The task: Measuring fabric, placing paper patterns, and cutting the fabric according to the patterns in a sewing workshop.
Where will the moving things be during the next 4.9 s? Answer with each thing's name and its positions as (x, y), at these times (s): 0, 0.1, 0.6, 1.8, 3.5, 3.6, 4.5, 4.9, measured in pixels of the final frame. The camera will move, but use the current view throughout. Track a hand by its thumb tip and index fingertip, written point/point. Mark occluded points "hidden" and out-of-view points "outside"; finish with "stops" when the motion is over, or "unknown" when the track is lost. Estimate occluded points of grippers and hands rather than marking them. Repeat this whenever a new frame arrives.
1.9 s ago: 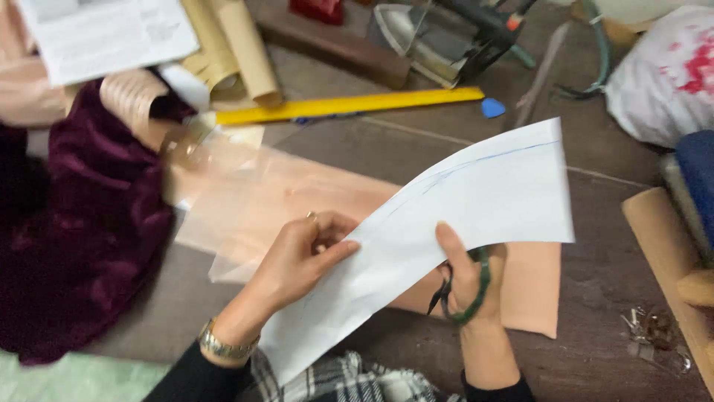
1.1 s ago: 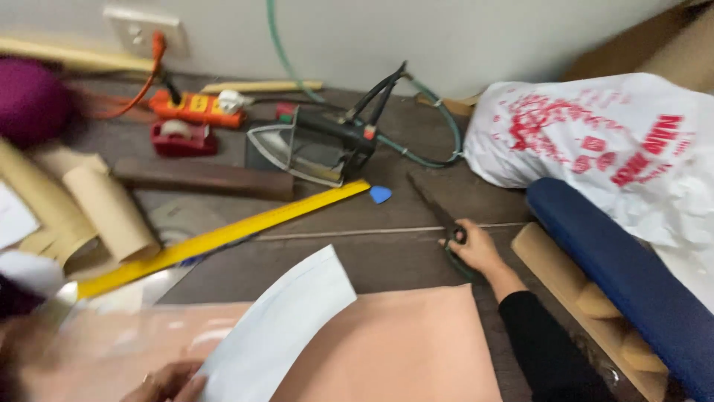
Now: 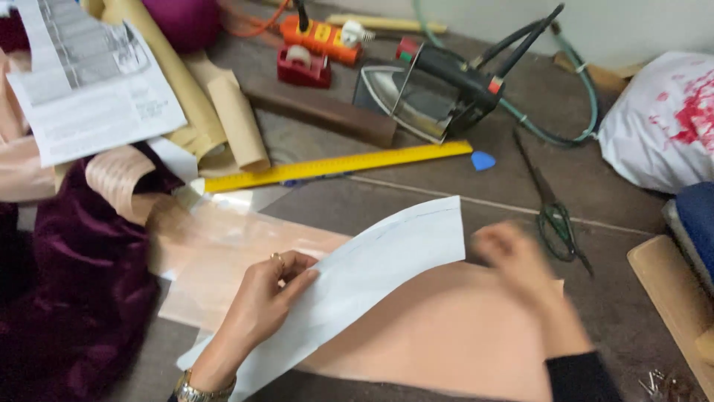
curved white paper pattern: (348, 279) (342, 277) (324, 245) (343, 181) (343, 181) (343, 181) (394, 217) (422, 214)
long peach fabric piece: (390, 324) (390, 324) (388, 297) (382, 327) stops
left hand: (314, 271)/(320, 271) (312, 265)/(317, 266) (287, 238)/(289, 242) (300, 89)/(290, 60) unknown
right hand: (488, 240)/(483, 234) (433, 273)/(427, 255) (516, 314)/(560, 308) (330, 52)/(329, 51) (361, 76)/(366, 77) (373, 85)/(376, 86) (444, 269)/(439, 261) (495, 278)/(489, 272)

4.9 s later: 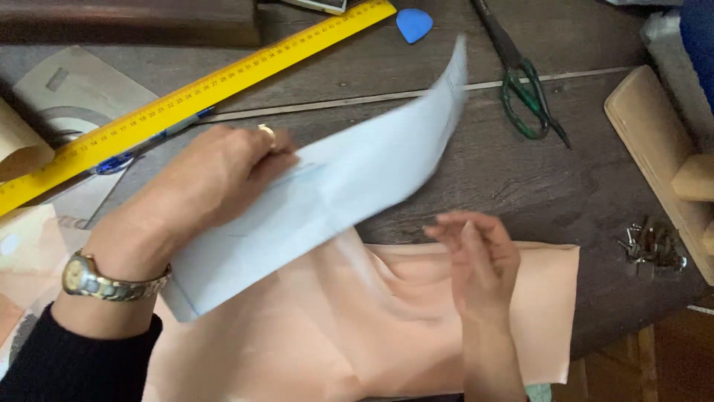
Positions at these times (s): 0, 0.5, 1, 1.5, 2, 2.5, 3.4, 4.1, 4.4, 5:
curved white paper pattern: (324, 192) (313, 196) (303, 168) stops
long peach fabric piece: (346, 324) (342, 324) (365, 333) stops
small piece of clear tape: hidden hidden hidden (364, 212) (351, 231) (361, 257) (364, 221) (361, 214) (358, 212) (356, 209)
left hand: (294, 163)/(279, 175) (182, 250)/(156, 232) unknown
right hand: (464, 228)/(454, 221) (394, 154)/(384, 143) (387, 151)/(373, 156) (370, 183)/(370, 225) (375, 229)/(365, 216) (368, 255)/(372, 256) (371, 221)/(375, 222) (372, 217)/(381, 196) (367, 213)/(378, 195) (366, 209)/(374, 192)

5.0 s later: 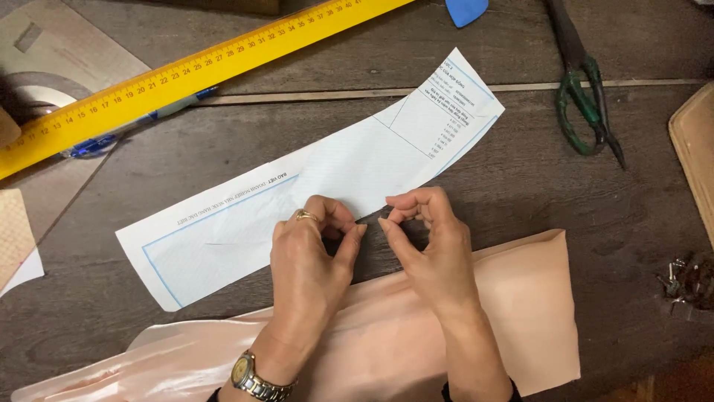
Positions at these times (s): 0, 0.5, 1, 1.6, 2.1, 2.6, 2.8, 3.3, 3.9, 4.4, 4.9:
curved white paper pattern: (318, 179) (318, 179) (318, 179) (318, 179) (318, 179) (318, 179) (318, 179) (318, 179) (318, 179) (311, 246) (324, 260)
left hand: (360, 233)/(351, 226) (354, 229)/(346, 221) (355, 229)/(347, 220) (355, 227)/(347, 218) (355, 225)/(347, 216) (357, 226)/(347, 218) (357, 225)/(347, 216) (360, 223)/(352, 216) (351, 253)/(366, 224) (241, 254)/(221, 223) (244, 228)/(230, 215)
right hand: (384, 223)/(395, 205) (386, 220)/(396, 206) (385, 218)/(397, 206) (385, 215)/(397, 206) (383, 213)/(396, 204) (384, 213)/(397, 205) (383, 213)/(396, 204) (381, 213)/(393, 204) (387, 215)/(401, 214) (458, 202)/(466, 198) (445, 239)/(450, 218)

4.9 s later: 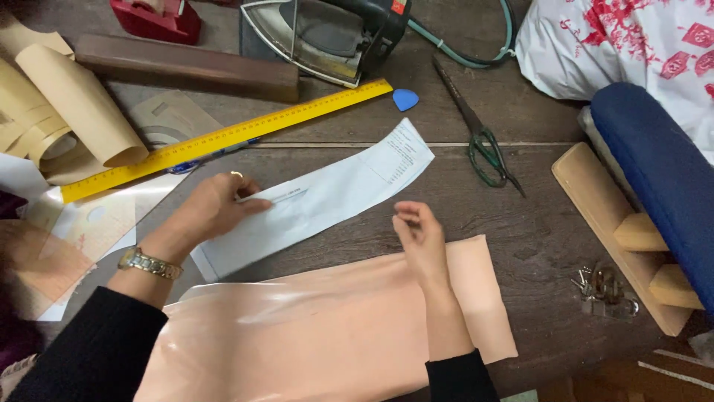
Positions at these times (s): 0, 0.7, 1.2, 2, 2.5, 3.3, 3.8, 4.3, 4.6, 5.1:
curved white paper pattern: (318, 201) (301, 191) (308, 248) (315, 234) stops
left hand: (269, 205)/(260, 202) (257, 178)/(257, 195) (216, 197)/(238, 202) (305, 204)/(309, 188) (296, 203)/(300, 185) (299, 206)/(302, 198) (294, 215)/(295, 193) (297, 207)/(300, 197) (316, 205)/(317, 193) (316, 202)/(316, 195)
right hand: (394, 219)/(397, 207) (360, 219)/(360, 186) (359, 243)/(363, 243) (335, 207)/(327, 201) (340, 196)/(338, 181) (341, 197)/(339, 194) (341, 203)/(340, 190) (343, 199)/(342, 196) (341, 198)/(341, 197) (334, 210)/(330, 201)

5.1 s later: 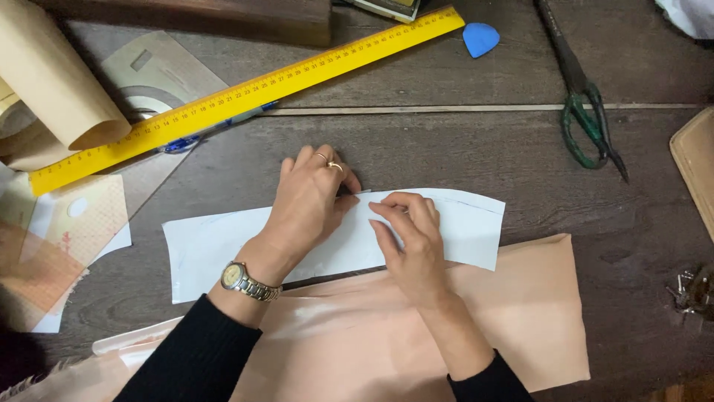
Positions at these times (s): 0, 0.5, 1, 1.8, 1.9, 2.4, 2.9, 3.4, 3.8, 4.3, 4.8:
curved white paper pattern: (349, 238) (351, 238) (335, 235) (335, 235) (335, 235) (335, 235) (335, 235) (329, 237) (342, 232) (244, 206) (287, 219)
left hand: (350, 201)/(351, 193) (353, 199)/(354, 199) (355, 218)/(361, 202) (359, 244)/(369, 201) (359, 253)/(365, 209) (356, 256)/(360, 215) (368, 240)/(361, 206) (256, 241)/(253, 211) (220, 249)/(213, 218) (61, 286)/(54, 281) (175, 282)/(190, 278)
right hand: (376, 220)/(372, 208) (376, 218)/(372, 204) (378, 216)/(373, 194) (377, 218)/(368, 200) (379, 216)/(368, 194) (375, 218)/(365, 196) (392, 212)/(382, 197) (398, 211)/(389, 203) (494, 211)/(513, 186) (566, 168)/(567, 163) (557, 262)/(549, 257)

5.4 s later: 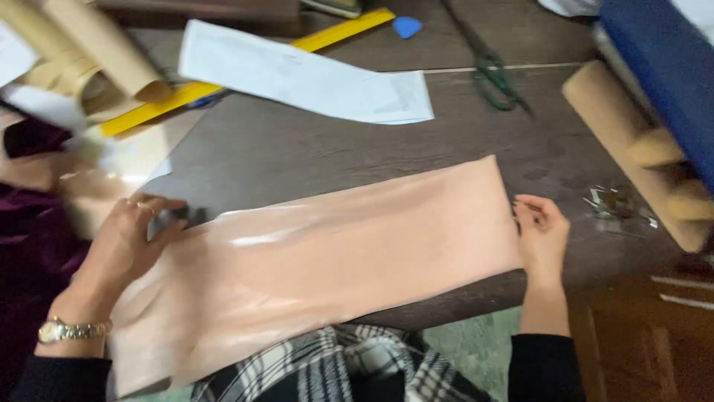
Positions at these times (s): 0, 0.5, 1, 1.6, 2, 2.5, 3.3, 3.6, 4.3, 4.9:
long peach fabric piece: (324, 262) (325, 260) (323, 261) (320, 259) (316, 260) (318, 265) (324, 258) (323, 254) (367, 254) (290, 219)
left hand: (180, 222)/(183, 203) (175, 274)/(173, 260) (294, 257)/(294, 253) (222, 253)/(216, 225) (259, 259)/(249, 236) (285, 315)/(279, 313) (192, 308)/(170, 279) (239, 299)/(241, 278) (250, 257)/(248, 246) (562, 201)/(657, 161)
right hand: (518, 205)/(516, 200) (395, 212)/(391, 203) (334, 273)/(331, 218) (434, 206)/(431, 200) (404, 221)/(408, 190) (376, 222)/(371, 196) (399, 203)/(395, 190) (338, 258)/(345, 197) (562, 202)/(565, 199) (517, 202)/(518, 195)

